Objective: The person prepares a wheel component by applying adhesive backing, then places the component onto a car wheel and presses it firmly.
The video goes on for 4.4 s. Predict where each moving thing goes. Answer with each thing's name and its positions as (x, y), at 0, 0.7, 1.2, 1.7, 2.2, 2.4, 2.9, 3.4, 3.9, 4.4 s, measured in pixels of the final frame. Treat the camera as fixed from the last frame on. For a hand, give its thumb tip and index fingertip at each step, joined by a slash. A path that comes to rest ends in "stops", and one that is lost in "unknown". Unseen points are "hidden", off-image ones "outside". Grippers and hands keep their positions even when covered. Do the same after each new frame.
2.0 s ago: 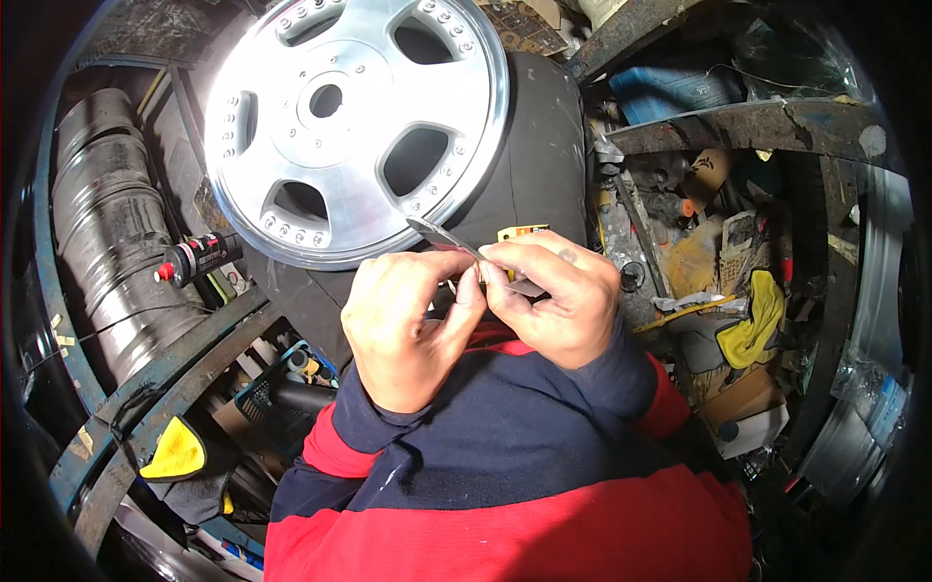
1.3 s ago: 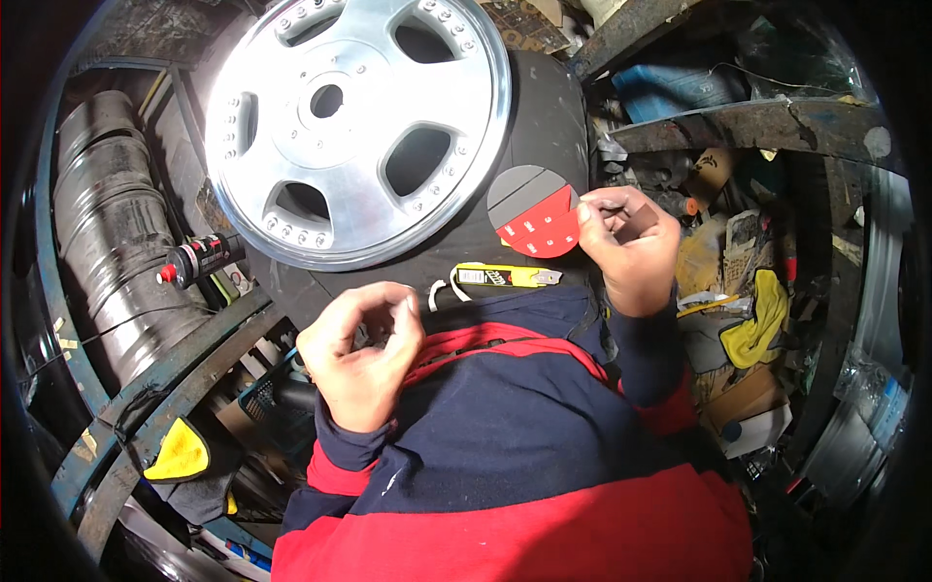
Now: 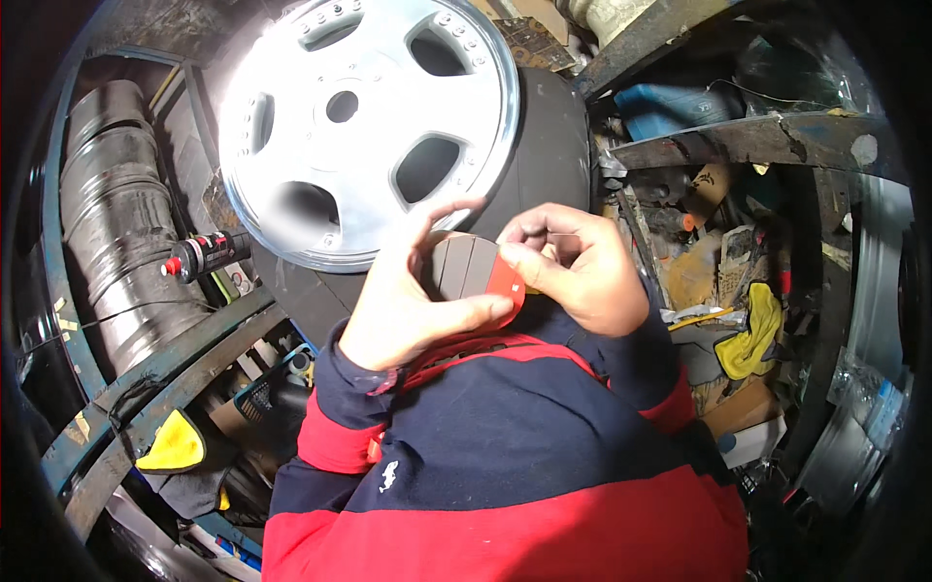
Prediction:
loose utility knife blade: (599, 229) (528, 263) stops
left hand: (502, 312)/(469, 203) (491, 278)/(462, 220) (490, 278)/(463, 221) (491, 278)/(466, 223) stops
right hand: (515, 252)/(514, 246) (527, 278)/(533, 262) (527, 284)/(536, 269) (528, 284)/(535, 266) (530, 304)/(525, 272) (528, 296)/(527, 270) (542, 277)/(543, 262) stops

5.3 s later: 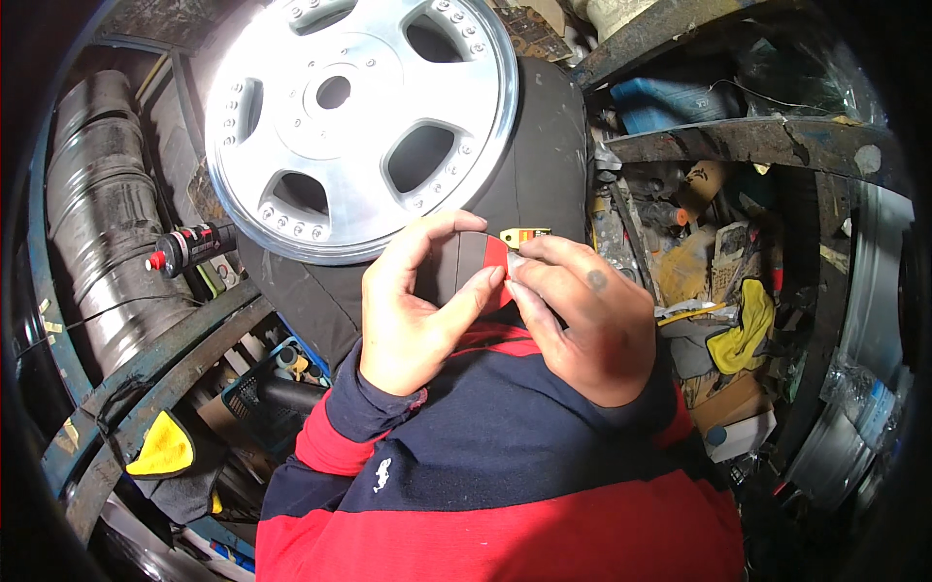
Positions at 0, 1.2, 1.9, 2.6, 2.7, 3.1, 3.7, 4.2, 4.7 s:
round black wheel center cap with adhesive backing: (465, 272) (457, 294) (492, 248) (516, 242) stops
loose utility knife blade: hidden (569, 266) (592, 262) (571, 261) (570, 262) (581, 261) stops
left hand: (489, 277)/(474, 225) (477, 315)/(482, 255) (502, 289)/(506, 265) (522, 275)/(522, 263) (521, 275)/(521, 264) (525, 272)/(522, 264) (516, 266)/(514, 256) (528, 268)/(525, 256) (527, 267)/(525, 261)
right hand: (526, 291)/(528, 267) (518, 299)/(508, 292) (539, 274)/(542, 277) (549, 267)/(553, 271) (548, 270)/(551, 273) (548, 268)/(551, 270) (551, 266)/(555, 267) (550, 265)/(552, 263) (540, 270)/(548, 267)

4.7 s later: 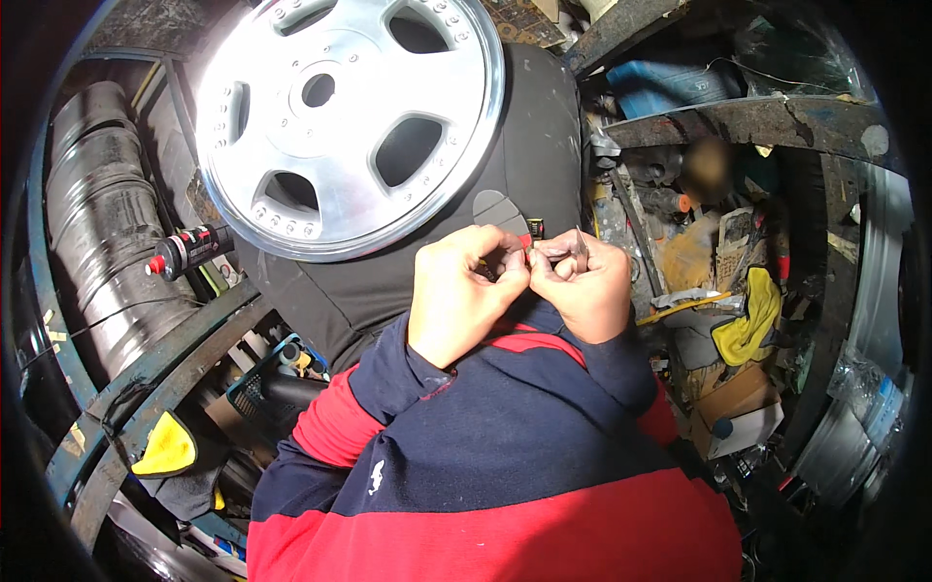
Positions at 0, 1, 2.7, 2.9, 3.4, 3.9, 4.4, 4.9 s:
round black wheel center cap with adhesive backing: (502, 227) (517, 233) (502, 212) (494, 225) (483, 213) (475, 213) (428, 203) (410, 205)
loose utility knife blade: (580, 249) (594, 250) hidden (587, 221) (579, 209) (577, 206) (555, 222) (541, 255)
left hand: (517, 258)/(514, 252) (506, 270)/(505, 260) (358, 529)/(461, 553) outside outside (423, 486)/(428, 437) (463, 257)/(367, 161) (451, 257)/(364, 164)
right hand: (532, 260)/(540, 258) (560, 243)/(553, 252) (543, 217)/(540, 220) (536, 229)/(533, 232) (525, 218)/(524, 220) (520, 218)/(519, 218) (488, 227)/(487, 212) (526, 267)/(515, 246)

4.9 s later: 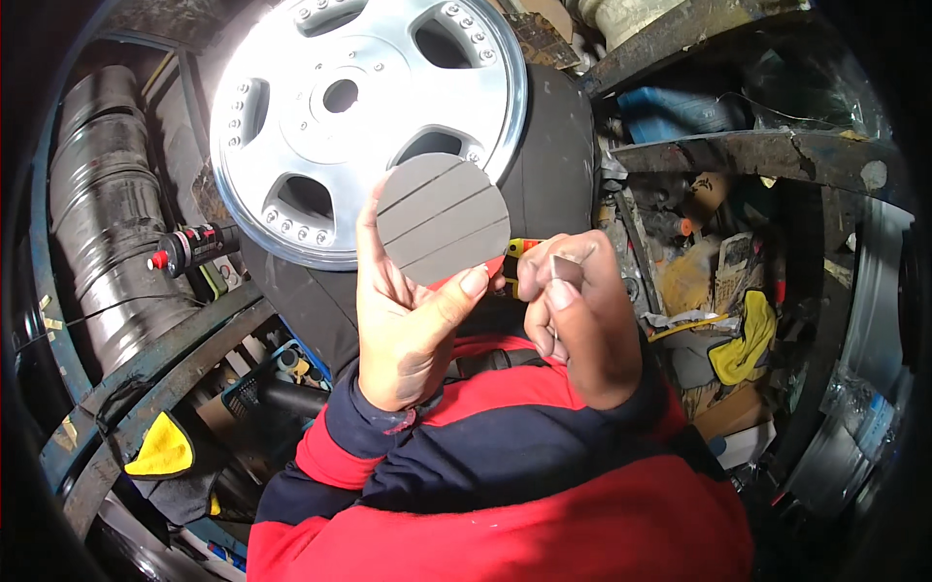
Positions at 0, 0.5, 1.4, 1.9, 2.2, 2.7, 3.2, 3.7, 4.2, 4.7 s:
round black wheel center cap with adhesive backing: (443, 221) (437, 222) (427, 222) (427, 222) (427, 222) (433, 224) (435, 223) (434, 220) (450, 238) (459, 254)
loose utility knife blade: (565, 276) (538, 316) (531, 314) (530, 311) (531, 312) (525, 273) (528, 261) (530, 250) hidden hidden
right hand: (551, 287)/(541, 267) (528, 302)/(527, 252) (525, 297)/(536, 256) (522, 289)/(533, 251) (521, 290)/(532, 253) (523, 282)/(531, 258) (526, 293)/(515, 270) (535, 263)/(540, 244) (519, 256)/(533, 245) (514, 268)/(534, 258)

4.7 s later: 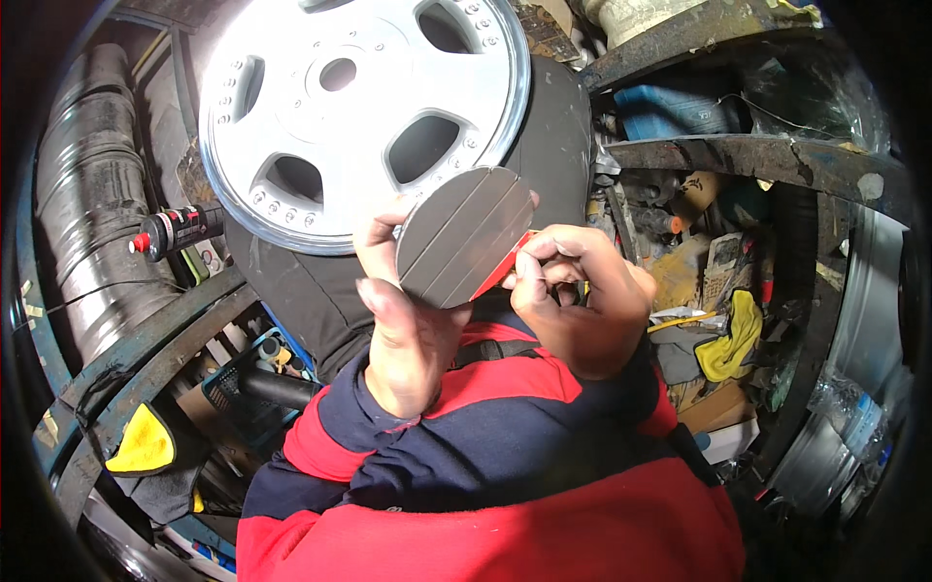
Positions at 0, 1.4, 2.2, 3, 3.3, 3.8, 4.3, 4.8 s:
round black wheel center cap with adhesive backing: (465, 237) (439, 233) (489, 221) (417, 223) (408, 208) (384, 240) (384, 287) (458, 273)
left hand: (357, 282)/(407, 188) (351, 228)/(429, 168) (422, 193)/(503, 170) (367, 203)/(415, 163) (407, 236)/(364, 169) (269, 270)/(396, 188) (283, 291)/(436, 233) (439, 348)/(435, 201)
right hand: (517, 255)/(539, 245) (491, 340)/(500, 327) (858, 292)/(860, 285) (618, 270)/(660, 194) (428, 288)/(405, 162) (418, 324)/(370, 172) (442, 350)/(346, 232) (475, 323)/(461, 217)

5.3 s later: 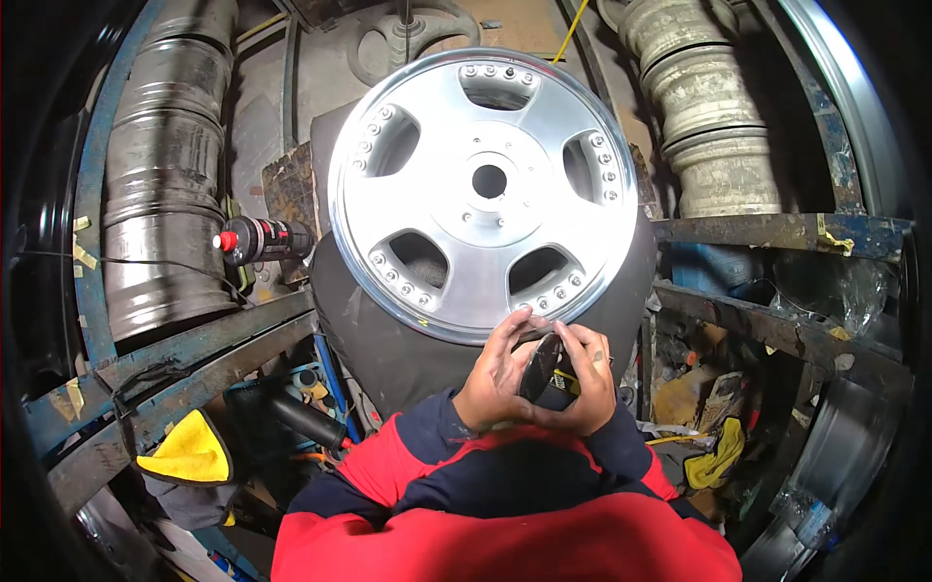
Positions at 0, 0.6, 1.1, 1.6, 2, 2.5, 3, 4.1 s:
round black wheel center cap with adhesive backing: (542, 367) (508, 349) (577, 257) (589, 175) (464, 118) (568, 222) (596, 144) (499, 297)
left hand: (536, 422)/(525, 306) (477, 319)/(518, 278) (399, 153)/(383, 145) (433, 209)/(407, 213) (560, 247)/(563, 247) (386, 171)/(380, 164) (429, 204)/(403, 193) (452, 319)/(512, 249)
right hand: (532, 404)/(558, 330) (505, 380)/(528, 307) (604, 257)/(570, 244) (609, 160)/(579, 161) (445, 106)/(439, 109) (572, 232)/(555, 202) (618, 139)/(578, 137) (498, 345)/(536, 249)

